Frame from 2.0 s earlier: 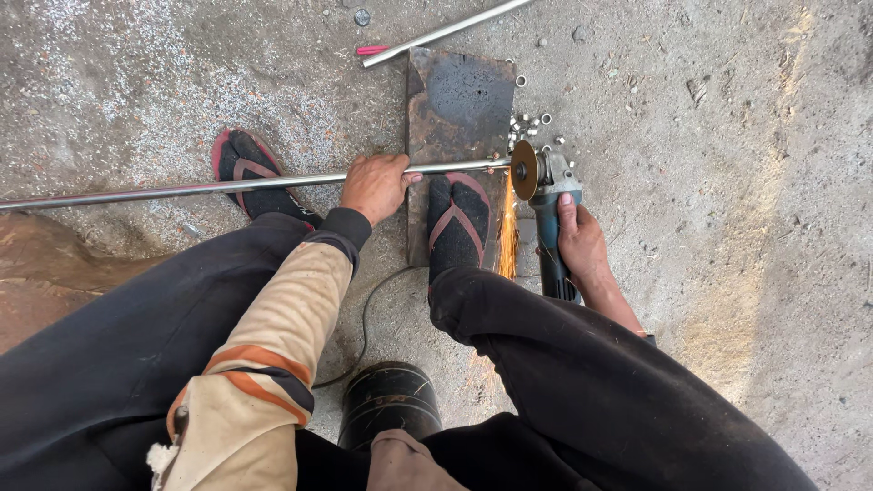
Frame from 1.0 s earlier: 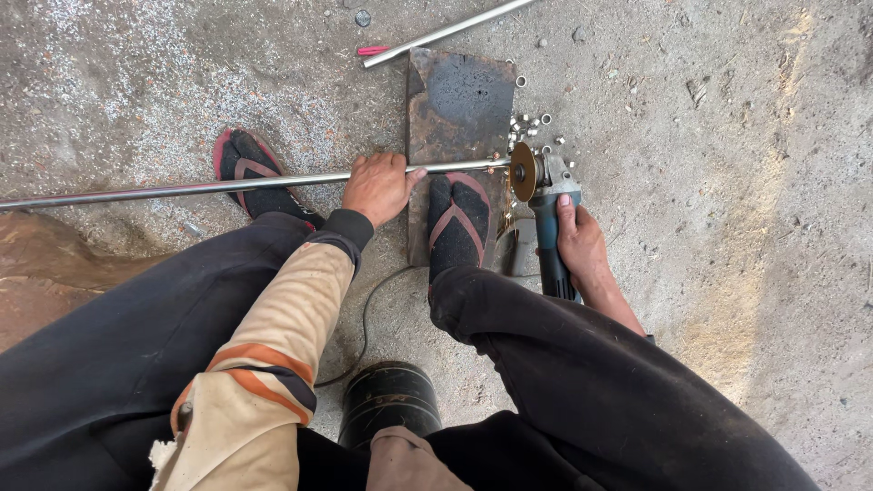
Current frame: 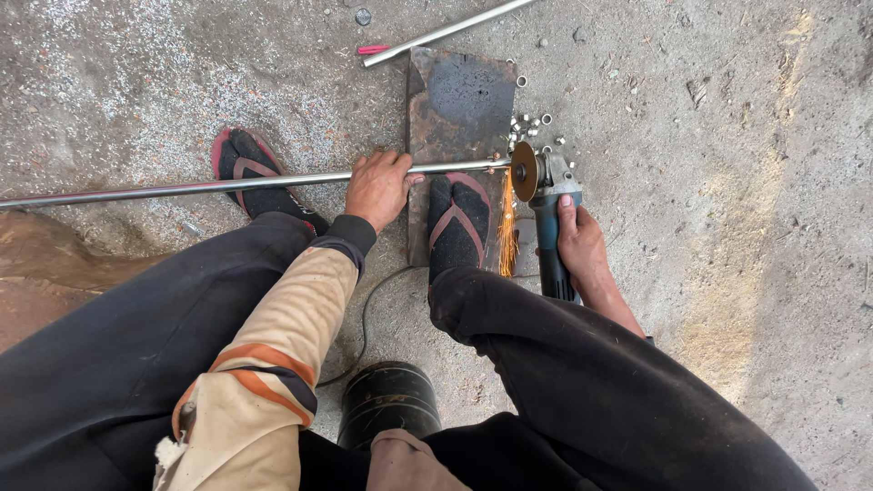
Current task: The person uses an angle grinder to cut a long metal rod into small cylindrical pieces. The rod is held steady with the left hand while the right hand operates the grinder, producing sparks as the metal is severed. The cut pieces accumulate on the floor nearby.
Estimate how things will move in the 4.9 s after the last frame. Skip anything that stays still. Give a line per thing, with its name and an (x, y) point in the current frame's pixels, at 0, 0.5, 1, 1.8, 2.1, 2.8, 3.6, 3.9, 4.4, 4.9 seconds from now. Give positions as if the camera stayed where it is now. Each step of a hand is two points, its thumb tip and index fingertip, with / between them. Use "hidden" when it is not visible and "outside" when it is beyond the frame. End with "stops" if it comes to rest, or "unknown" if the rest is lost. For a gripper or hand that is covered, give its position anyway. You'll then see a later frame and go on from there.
left hand: (420, 177)/(407, 171) (420, 178)/(407, 169) (419, 177)/(406, 166) (417, 167)/(390, 176) (419, 168)/(393, 176) (422, 165)/(395, 182) (424, 167)/(396, 181) (424, 167)/(396, 180) (424, 170)/(396, 176) (419, 176)/(401, 172)

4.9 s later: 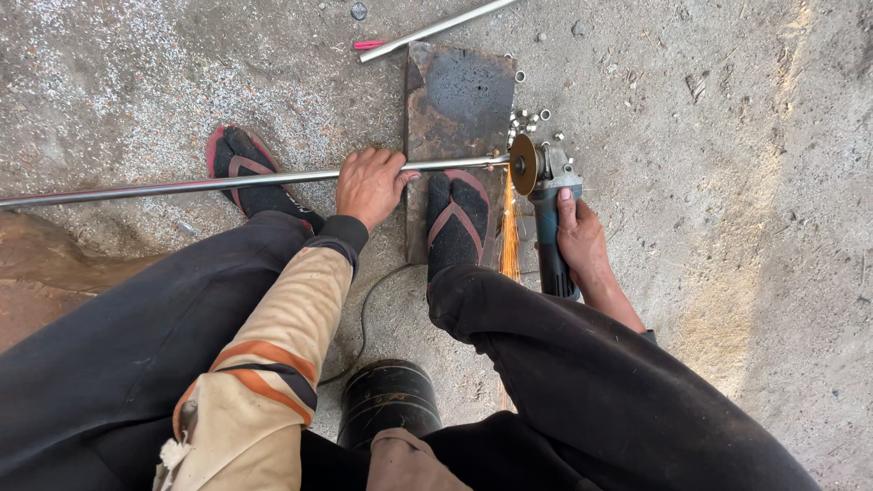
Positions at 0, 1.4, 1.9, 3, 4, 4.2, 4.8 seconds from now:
left hand: (417, 174)/(398, 169) (389, 179)/(372, 171) (396, 179)/(376, 175) (393, 177)/(378, 163) (378, 172)/(378, 167) (383, 164)/(378, 164) (396, 180)/(379, 166)

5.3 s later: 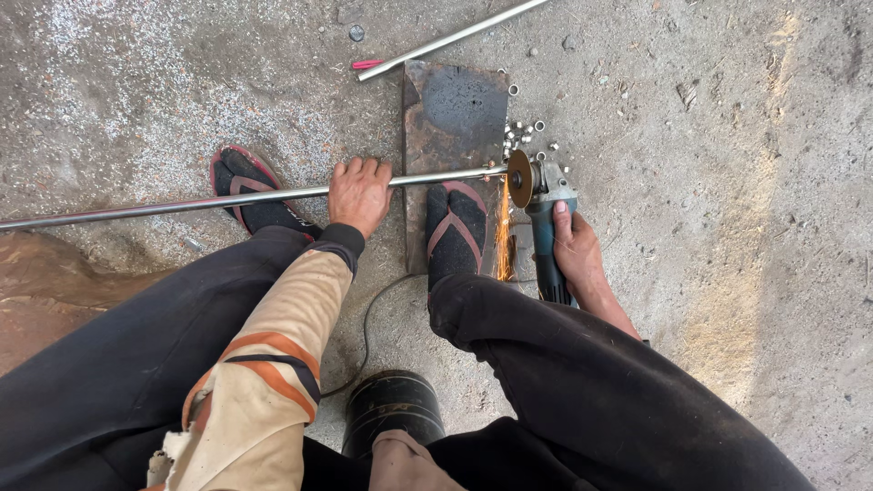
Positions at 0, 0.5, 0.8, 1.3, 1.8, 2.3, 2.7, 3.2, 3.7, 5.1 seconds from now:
left hand: (390, 189)/(387, 168) (395, 191)/(382, 175) (392, 189)/(384, 169) (389, 188)/(381, 187) (388, 189)/(382, 191) (388, 188)/(383, 190) (388, 189)/(383, 191) (386, 181)/(382, 182) (406, 187)/(384, 183) (413, 183)/(391, 186)

